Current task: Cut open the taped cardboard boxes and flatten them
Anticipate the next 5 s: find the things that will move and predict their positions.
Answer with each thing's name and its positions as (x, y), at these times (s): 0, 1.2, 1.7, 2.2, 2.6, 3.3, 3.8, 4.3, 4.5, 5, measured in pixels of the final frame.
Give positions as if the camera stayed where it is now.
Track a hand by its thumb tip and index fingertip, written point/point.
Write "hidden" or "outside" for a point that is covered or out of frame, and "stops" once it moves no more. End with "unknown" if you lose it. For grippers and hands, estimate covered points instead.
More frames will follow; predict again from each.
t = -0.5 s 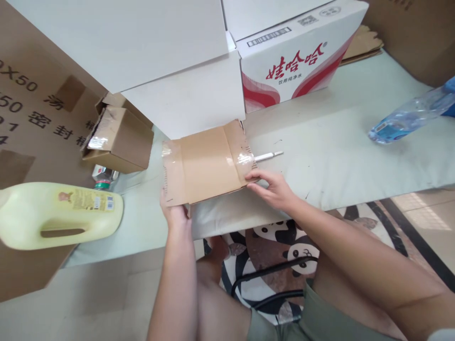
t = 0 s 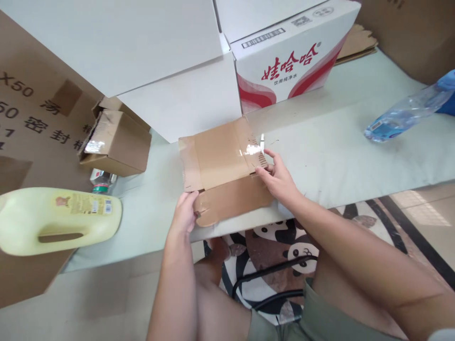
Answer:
brown cardboard box: (224, 170) (199, 149) (245, 152) outside (361, 56) stops
brown cardboard box: (117, 142) (117, 142) (117, 142) (117, 142) (117, 142) (117, 142) (125, 147) (209, 197) (224, 200) (204, 187)
left hand: (199, 190)/(198, 191) (185, 180)/(180, 176) (215, 181)/(209, 175) (217, 183)/(223, 185) (209, 181)/(215, 184) (130, 213)/(131, 226) (121, 219)/(122, 232) (143, 213)/(135, 200) (182, 200)/(177, 183) (154, 190)/(160, 185)
right hand: (255, 169)/(258, 153) (252, 190)/(250, 187) (274, 231)/(273, 227) outside (445, 14)/(446, 20) (162, 200)/(159, 196) (122, 174)/(119, 158) (206, 203)/(195, 174) (238, 205)/(230, 201) (242, 203)/(227, 190)

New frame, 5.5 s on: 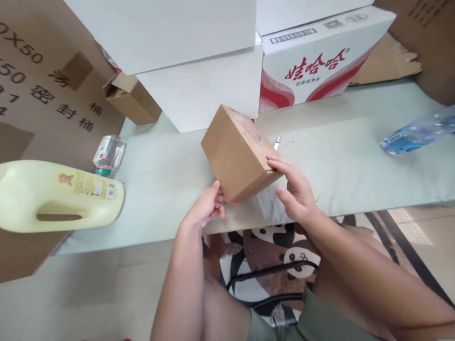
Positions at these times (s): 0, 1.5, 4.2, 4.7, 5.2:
brown cardboard box: (240, 153) (250, 194) (219, 193) (236, 190) (242, 175)
white utility knife: (277, 144) (291, 162) (267, 157) stops
left hand: (222, 179)/(232, 196) (208, 182)/(211, 170) unknown
right hand: (276, 188)/(265, 165) (267, 209)/(266, 167) (265, 174)/(260, 182) (277, 196)/(255, 175) (261, 195)/(262, 171)

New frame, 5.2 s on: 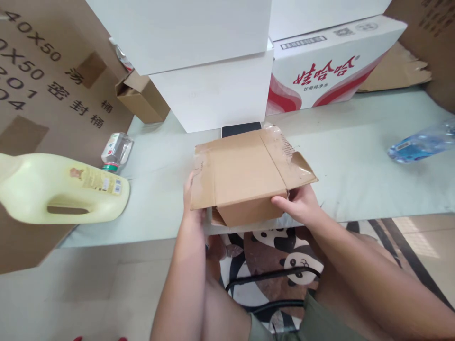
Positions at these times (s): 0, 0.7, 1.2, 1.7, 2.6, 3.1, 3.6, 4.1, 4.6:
brown cardboard box: (247, 176) (238, 164) (241, 171) (231, 188) (233, 174) (440, 108) (392, 68) stops
left hand: (203, 169)/(205, 170) (192, 174)/(198, 164) unknown
right hand: (267, 197)/(269, 173) (257, 200)/(262, 190) (279, 174)/(278, 183) (281, 182)/(285, 190) (275, 179)/(280, 188) (440, 157)/outside outside (270, 146)/(269, 145) (161, 146)/(153, 139)

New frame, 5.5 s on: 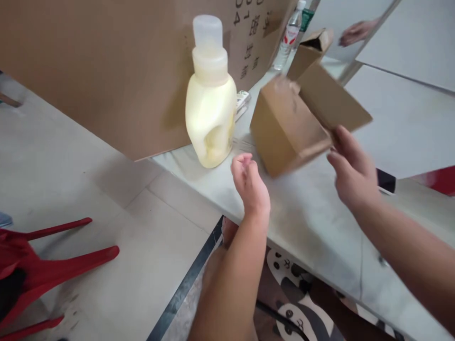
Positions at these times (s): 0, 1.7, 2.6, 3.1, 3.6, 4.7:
brown cardboard box: (299, 121) (418, 199) (440, 225) (403, 218) (414, 233) (354, 225)
right hand: (324, 152)/(333, 128) (411, 268)/(407, 240) outside outside outside (408, 260)/(397, 256)

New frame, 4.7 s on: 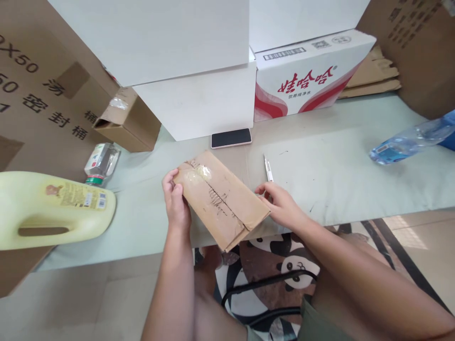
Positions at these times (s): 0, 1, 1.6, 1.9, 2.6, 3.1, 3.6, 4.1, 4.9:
white utility knife: (268, 170) (265, 171) (262, 172) (259, 173) (257, 173) (261, 172) (263, 172) (263, 171) (255, 181)
right hand: (259, 196)/(256, 197) (257, 200)/(255, 204) (258, 198)/(257, 203) (258, 198)/(257, 200) (257, 198)/(258, 201) (257, 201)/(256, 205) (256, 200)/(255, 206) (256, 201)/(255, 206) (269, 185)/(263, 176)

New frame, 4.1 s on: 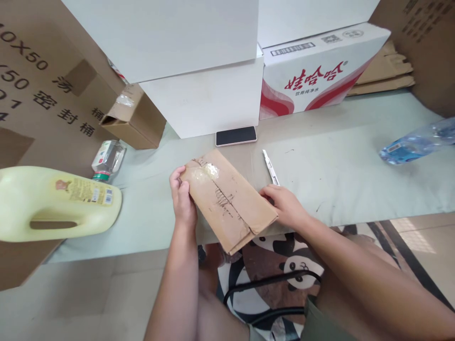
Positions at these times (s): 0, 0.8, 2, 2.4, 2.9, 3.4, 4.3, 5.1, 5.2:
brown cardboard box: (228, 201) (230, 200) (228, 200) (228, 200) (229, 200) (244, 214) stops
white utility knife: (271, 169) (263, 178) (274, 216) (281, 217) (293, 232) (271, 203) (264, 212) stops
left hand: (185, 181)/(182, 171) (185, 182)/(184, 171) (185, 182)/(184, 170) (184, 182)/(185, 170) (185, 182)/(185, 170) (206, 188)/(205, 175) stops
right hand: (261, 200)/(260, 204) (275, 184)/(269, 174) (275, 227)/(256, 212) (255, 209)/(260, 213) (269, 214)/(272, 233) (260, 205)/(253, 200) (258, 215)/(254, 211) (259, 217)/(257, 214) (260, 216)/(258, 213)

